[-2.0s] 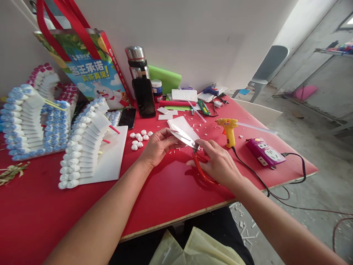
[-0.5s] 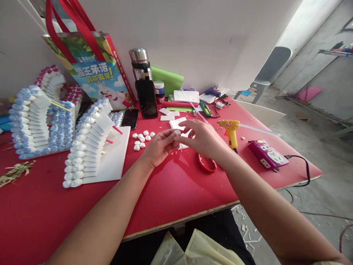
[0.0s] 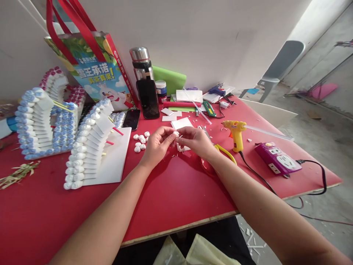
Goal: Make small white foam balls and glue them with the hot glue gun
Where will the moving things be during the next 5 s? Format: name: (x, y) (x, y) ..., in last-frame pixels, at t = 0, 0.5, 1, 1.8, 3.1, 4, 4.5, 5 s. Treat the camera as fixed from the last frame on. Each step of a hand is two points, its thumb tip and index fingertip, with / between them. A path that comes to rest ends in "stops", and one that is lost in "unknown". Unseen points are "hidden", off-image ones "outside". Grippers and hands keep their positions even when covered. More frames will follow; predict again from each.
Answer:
yellow hot glue gun: (237, 131) (237, 131) (237, 131) (237, 131) (237, 131) (234, 129) (226, 102) (197, 131)
small white foam ball: (176, 134) (175, 135) (174, 134) (174, 138) (176, 138) (173, 136) (170, 131) (167, 130)
left hand: (177, 135)/(176, 133) (177, 134)/(176, 133) (174, 134)/(174, 133) (176, 137)/(176, 135) (177, 139)/(179, 135) (173, 138)/(173, 134) (169, 133)/(169, 130) (168, 131)/(167, 128)
right hand: (174, 140)/(175, 135) (174, 137)/(176, 138) (178, 134)/(177, 137) (176, 137)/(179, 140) (178, 138)/(180, 140) (228, 138)/(235, 141) (217, 116)/(216, 112) (193, 129)/(195, 146)

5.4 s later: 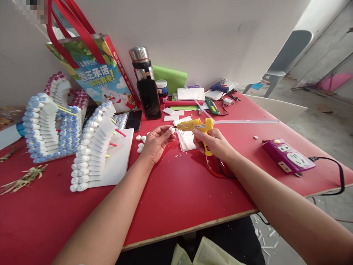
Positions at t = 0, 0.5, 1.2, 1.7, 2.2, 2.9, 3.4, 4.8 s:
yellow hot glue gun: (201, 129) (201, 129) (201, 129) (201, 129) (201, 130) (201, 130) (202, 129) (238, 129)
right hand: (193, 130)/(200, 146) (192, 131)/(202, 149) (192, 131)/(202, 150) (192, 132)/(202, 150) (192, 132)/(202, 150) (193, 131)/(203, 149) (193, 131)/(201, 148) (240, 153)/(243, 149)

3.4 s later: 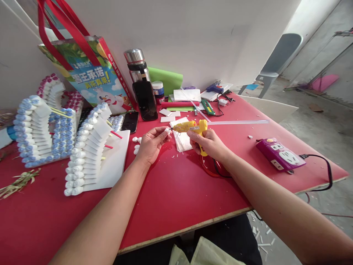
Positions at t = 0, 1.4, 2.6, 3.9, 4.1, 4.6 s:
yellow hot glue gun: (196, 130) (232, 129) stops
right hand: (188, 132)/(197, 148) (234, 153)/(238, 149) (171, 138)/(171, 134) (172, 139)/(175, 137) stops

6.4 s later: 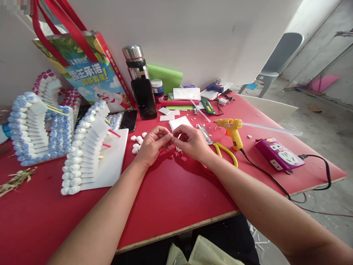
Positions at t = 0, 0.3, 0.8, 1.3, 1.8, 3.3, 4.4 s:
left hand: (171, 136)/(169, 134) (172, 136)/(169, 135) (172, 135)/(169, 135) (172, 135)/(169, 134) (172, 136)/(169, 135) (177, 138)/(173, 135) (177, 140)/(172, 139)

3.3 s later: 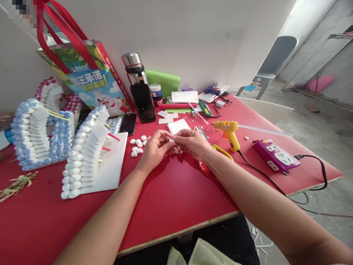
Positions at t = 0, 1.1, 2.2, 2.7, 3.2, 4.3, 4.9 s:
left hand: (175, 141)/(171, 138) (175, 143)/(171, 142) (174, 140)/(170, 138) (175, 142)/(173, 137) (175, 143)/(173, 136) (172, 141)/(172, 135) (178, 144)/(179, 138)
right hand: (171, 136)/(177, 140) (170, 138)/(175, 144) (177, 122)/(177, 138) (171, 137)/(175, 140) (166, 147)/(174, 139) (167, 140)/(172, 140) (171, 144)/(177, 146)

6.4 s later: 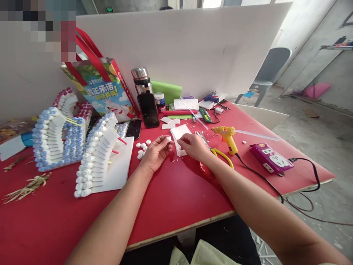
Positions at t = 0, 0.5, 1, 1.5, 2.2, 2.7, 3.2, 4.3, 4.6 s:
scissors with red and yellow handles: (212, 151) (205, 148) (209, 153) (211, 154) (195, 155) (196, 155) (197, 157) (203, 156) (199, 159)
small white foam ball: (169, 138) (169, 139) (170, 139) (171, 139) (174, 141) (175, 142) (176, 144) stops
left hand: (169, 139)/(169, 138) (170, 141)/(169, 137) (169, 142)/(169, 137) (170, 142)/(170, 138) (174, 144)/(173, 141) (176, 145)/(176, 143) stops
right hand: (178, 141)/(182, 146) (203, 159)/(207, 155) (214, 163)/(216, 158) (212, 162)/(209, 150) (186, 166)/(193, 151) (189, 164)/(193, 152) (189, 162)/(192, 154) (193, 165)/(198, 150) (188, 171)/(194, 152)

